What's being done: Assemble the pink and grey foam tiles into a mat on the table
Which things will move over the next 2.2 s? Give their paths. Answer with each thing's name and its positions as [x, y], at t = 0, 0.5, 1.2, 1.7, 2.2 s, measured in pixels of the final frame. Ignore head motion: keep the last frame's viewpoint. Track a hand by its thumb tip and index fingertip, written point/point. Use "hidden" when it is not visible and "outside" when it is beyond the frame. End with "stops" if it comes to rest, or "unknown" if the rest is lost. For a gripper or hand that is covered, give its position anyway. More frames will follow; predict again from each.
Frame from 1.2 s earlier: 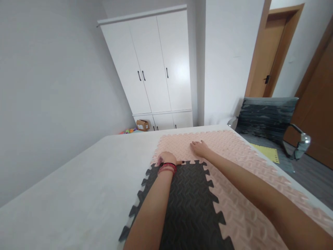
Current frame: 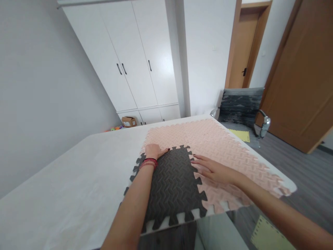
pink foam tile: [229, 167] [229, 167] [229, 167] [233, 166] [220, 150]
pink foam tile: [203, 129] [203, 129] [203, 129] [203, 129] [201, 120]
left hand: [162, 151]/[158, 149] [184, 189]/[184, 173] [187, 214]/[195, 188] [187, 217]/[195, 187] [189, 213]/[195, 188]
right hand: [201, 170]/[193, 161] [303, 210]/[300, 193] [281, 193]/[287, 185] [279, 171]/[289, 163] [227, 155]/[247, 126]

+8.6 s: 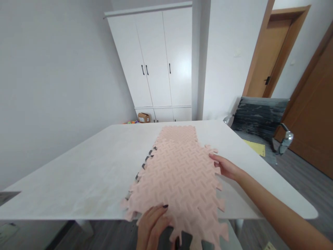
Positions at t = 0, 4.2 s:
pink foam tile: [178, 133] [110, 167]
left hand: [169, 233]/[168, 217] [140, 179]/[140, 167]

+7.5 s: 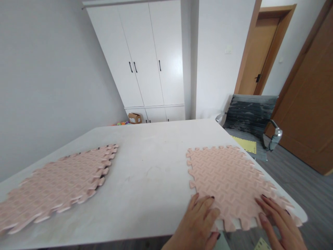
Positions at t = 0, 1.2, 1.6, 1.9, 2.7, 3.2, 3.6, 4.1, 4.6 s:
pink foam tile: [65, 181] hidden hidden hidden [156, 183] stops
right hand: [261, 220]/[257, 201] [258, 220]/[257, 200] [257, 218]/[257, 199] [256, 216]/[256, 198] stops

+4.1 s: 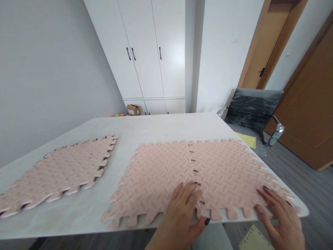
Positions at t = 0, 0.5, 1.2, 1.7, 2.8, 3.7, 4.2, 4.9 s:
pink foam tile: [159, 177] [158, 177] [159, 176] [164, 173] stops
pink foam tile: [67, 169] [67, 169] [67, 169] [67, 169] [67, 169] [67, 169] [117, 150] [165, 131]
left hand: [200, 219]/[204, 196] [198, 217]/[206, 194] [203, 214]/[205, 189] [202, 205]/[207, 191] [200, 203]/[205, 189] [90, 186]/[89, 185] unknown
right hand: [257, 208]/[260, 192] [258, 208]/[260, 192] [258, 209]/[259, 192] [221, 170]/[216, 158] [191, 148]/[189, 142] [191, 148]/[189, 143] [191, 148]/[189, 142] [195, 125]/[188, 130]

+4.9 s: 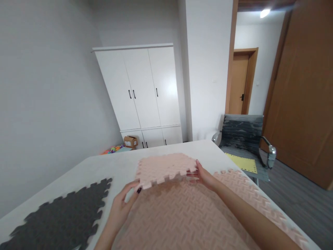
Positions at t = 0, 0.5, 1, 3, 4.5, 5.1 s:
dark grey foam tile: [62, 217] [62, 217] [62, 217] [62, 217] [39, 237] [87, 195]
pink foam tile: [166, 168] [198, 156] [205, 155] [205, 159] stops
left hand: [139, 191]/[139, 186] [148, 202]/[152, 192] [142, 209]/[144, 199] [142, 210]/[145, 199] [100, 222]/[92, 233] [105, 197]/[101, 200]
right hand: [195, 163]/[189, 167] [215, 154]/[216, 153] [225, 159]/[227, 161] [235, 168]/[233, 168] [213, 173]/[217, 170] [215, 171]/[219, 166]

